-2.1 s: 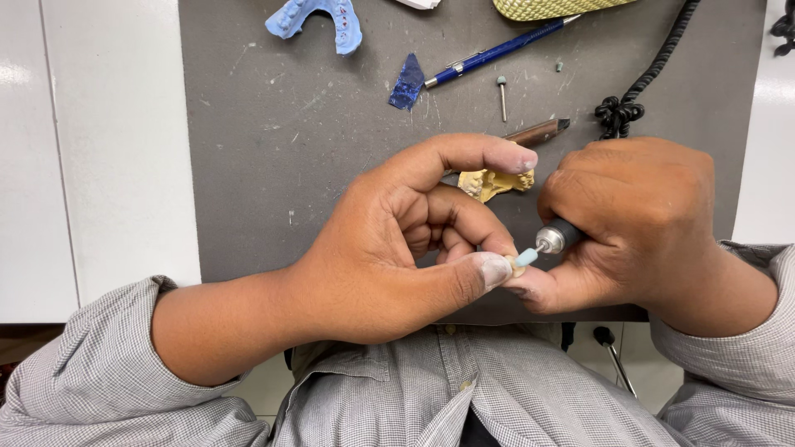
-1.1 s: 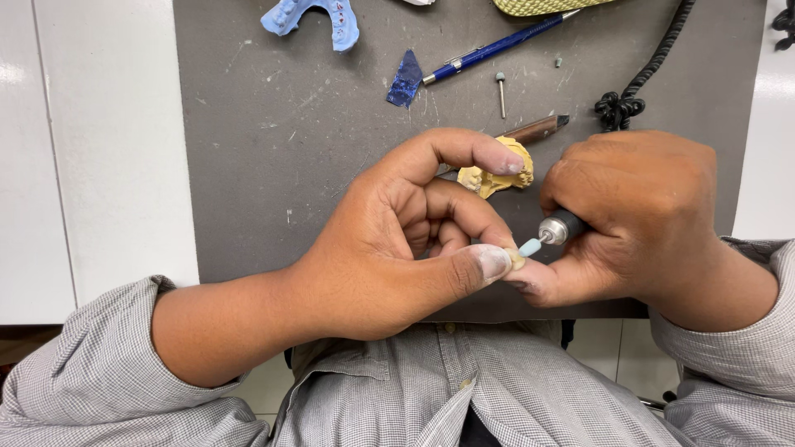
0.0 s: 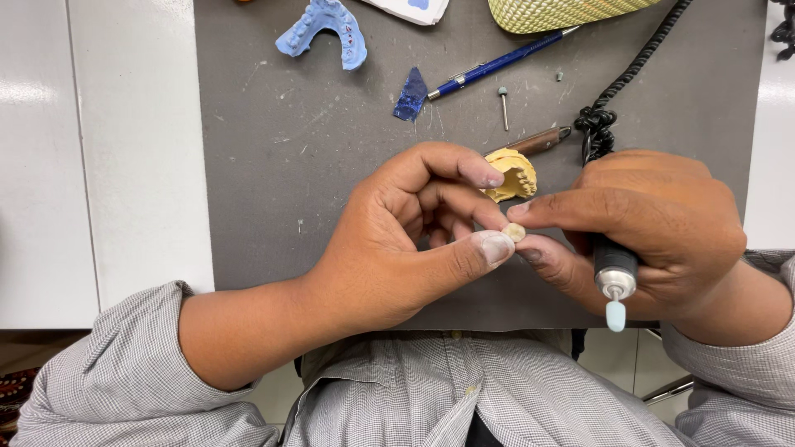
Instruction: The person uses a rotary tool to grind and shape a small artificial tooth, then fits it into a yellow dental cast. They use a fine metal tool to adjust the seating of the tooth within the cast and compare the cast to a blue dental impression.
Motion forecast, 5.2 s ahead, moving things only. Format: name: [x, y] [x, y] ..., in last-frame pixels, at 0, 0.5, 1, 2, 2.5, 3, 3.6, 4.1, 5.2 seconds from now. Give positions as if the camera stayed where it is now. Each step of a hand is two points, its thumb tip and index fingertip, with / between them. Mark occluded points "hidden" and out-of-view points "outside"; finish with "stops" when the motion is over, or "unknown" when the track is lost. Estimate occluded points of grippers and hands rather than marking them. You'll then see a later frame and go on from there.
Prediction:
small artificial tooth: [514, 232] [514, 245] [513, 244] hidden hidden hidden [466, 309] [499, 313] hidden
black rotary grinding tool: [615, 257] [585, 209] [569, 220] [656, 199] [674, 122] [688, 57] [763, 142] [697, 143] hidden
left hand: [493, 248]/[489, 180] [489, 253]/[483, 190] [489, 248]/[469, 195] [483, 258]/[514, 238] [503, 265]/[530, 230] [442, 299]/[418, 277] [472, 319]/[447, 307] [496, 317]/[500, 311] [513, 212]/[504, 153]
right hand: [519, 250]/[525, 209] [506, 257]/[580, 208] [498, 262]/[568, 211] [573, 229]/[625, 212] unknown

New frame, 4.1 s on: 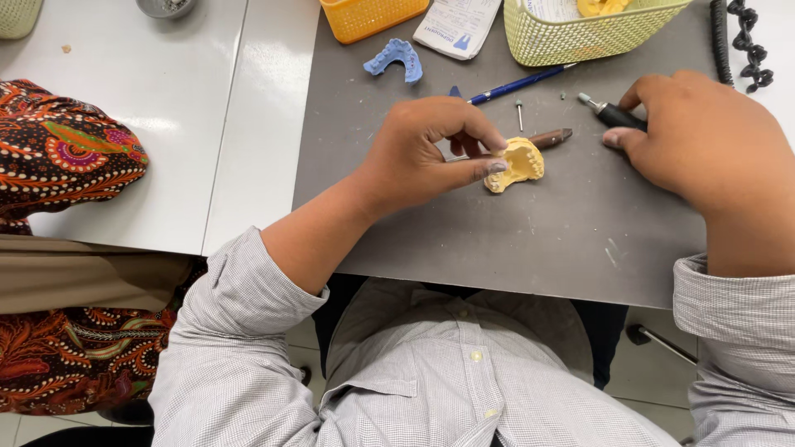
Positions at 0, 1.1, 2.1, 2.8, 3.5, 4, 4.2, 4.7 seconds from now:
small artificial tooth: [501, 154] hidden hidden [524, 156] hidden hidden hidden hidden
black rotary grinding tool: [627, 122] hidden hidden [691, 170] stops
yellow dental cast: [517, 165] [517, 151] [536, 121] [504, 144] [509, 141] [557, 178] [559, 159] [562, 153]
left hand: [500, 165]/[500, 144] [520, 175]/[511, 133] [509, 170]/[508, 91] [511, 175]/[493, 109] [491, 169]/[475, 96] [508, 159]/[490, 98] [509, 156]/[493, 98] [497, 155]/[482, 112]

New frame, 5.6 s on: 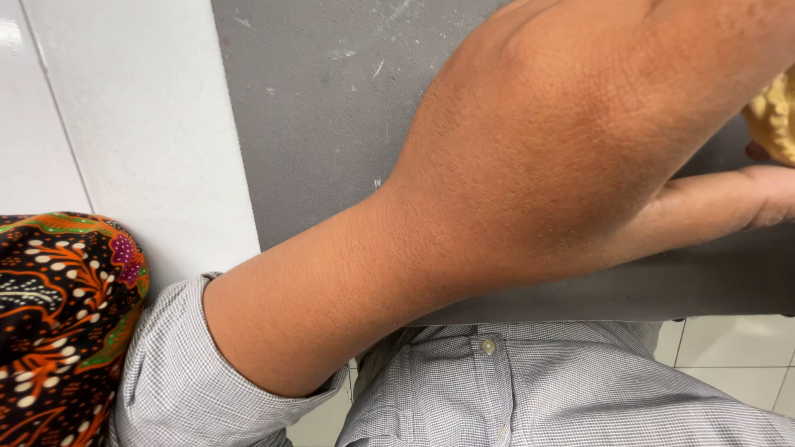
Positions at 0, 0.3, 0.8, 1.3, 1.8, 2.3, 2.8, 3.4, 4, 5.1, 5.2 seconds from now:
yellow dental cast: [774, 118] outside outside outside outside outside outside outside outside hidden outside
left hand: [745, 212]/[761, 89] [787, 227]/outside outside unknown
right hand: [670, 165]/[681, 122] [679, 171]/[700, 127] unknown

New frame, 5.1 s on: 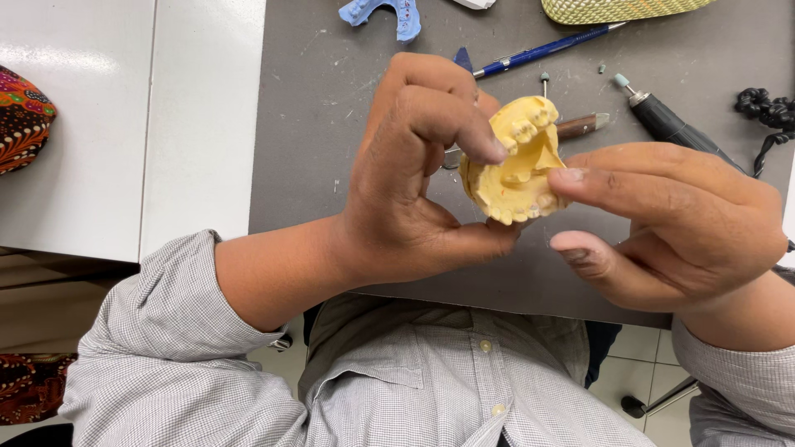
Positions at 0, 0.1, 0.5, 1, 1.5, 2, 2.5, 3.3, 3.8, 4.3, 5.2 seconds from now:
yellow dental cast: [513, 161] [520, 173] [469, 108] [502, 158] [524, 169] [536, 184] [573, 150] [525, 218] [511, 184] [535, 150] [529, 141]
left hand: [531, 219]/[490, 145] [526, 224]/[492, 159] [486, 148]/[424, 90] [509, 187]/[464, 147] [525, 204]/[497, 150] [502, 220]/[520, 141] [468, 175]/[605, 83] [470, 239]/[592, 92] [511, 170]/[527, 132] [524, 156]/[536, 87] [516, 122]/[525, 83]
right hand: [550, 228]/[570, 169] [548, 232]/[574, 172] [619, 134]/[629, 87] [585, 169]/[603, 127] [563, 223]/[599, 156] [560, 232]/[593, 120] [556, 211]/[626, 174] [515, 266]/[549, 256] [509, 246]/[583, 169] [559, 192]/[564, 129] [571, 188]/[560, 144]

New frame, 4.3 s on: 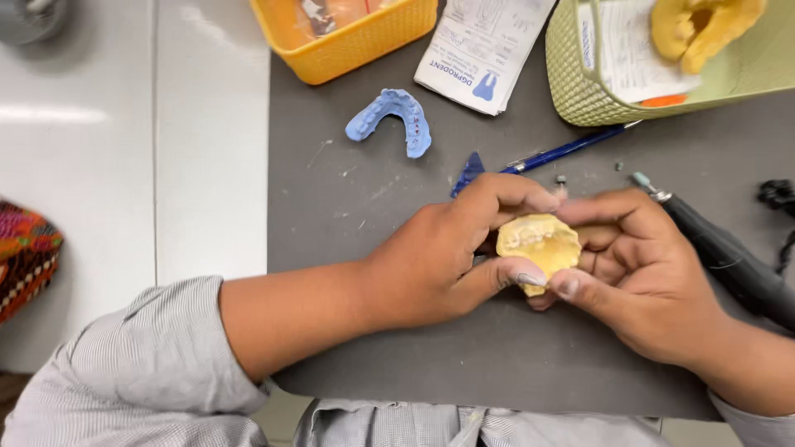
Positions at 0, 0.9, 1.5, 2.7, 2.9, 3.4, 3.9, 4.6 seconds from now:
yellow dental cast: [538, 250] [532, 231] [531, 234] [527, 238] [527, 239] [527, 242] stops
left hand: [528, 270]/[539, 207] [520, 229]/[528, 186] [513, 230]/[493, 206] [515, 229]/[506, 187] [514, 229]/[512, 192] [516, 228]/[515, 198] [516, 234]/[516, 205] [511, 237]/[506, 199]
right hand: [562, 279]/[566, 214] [573, 270]/[562, 221] [570, 279]/[564, 221] [571, 282]/[555, 223] [573, 284]/[554, 223] [572, 286]/[553, 229] stops

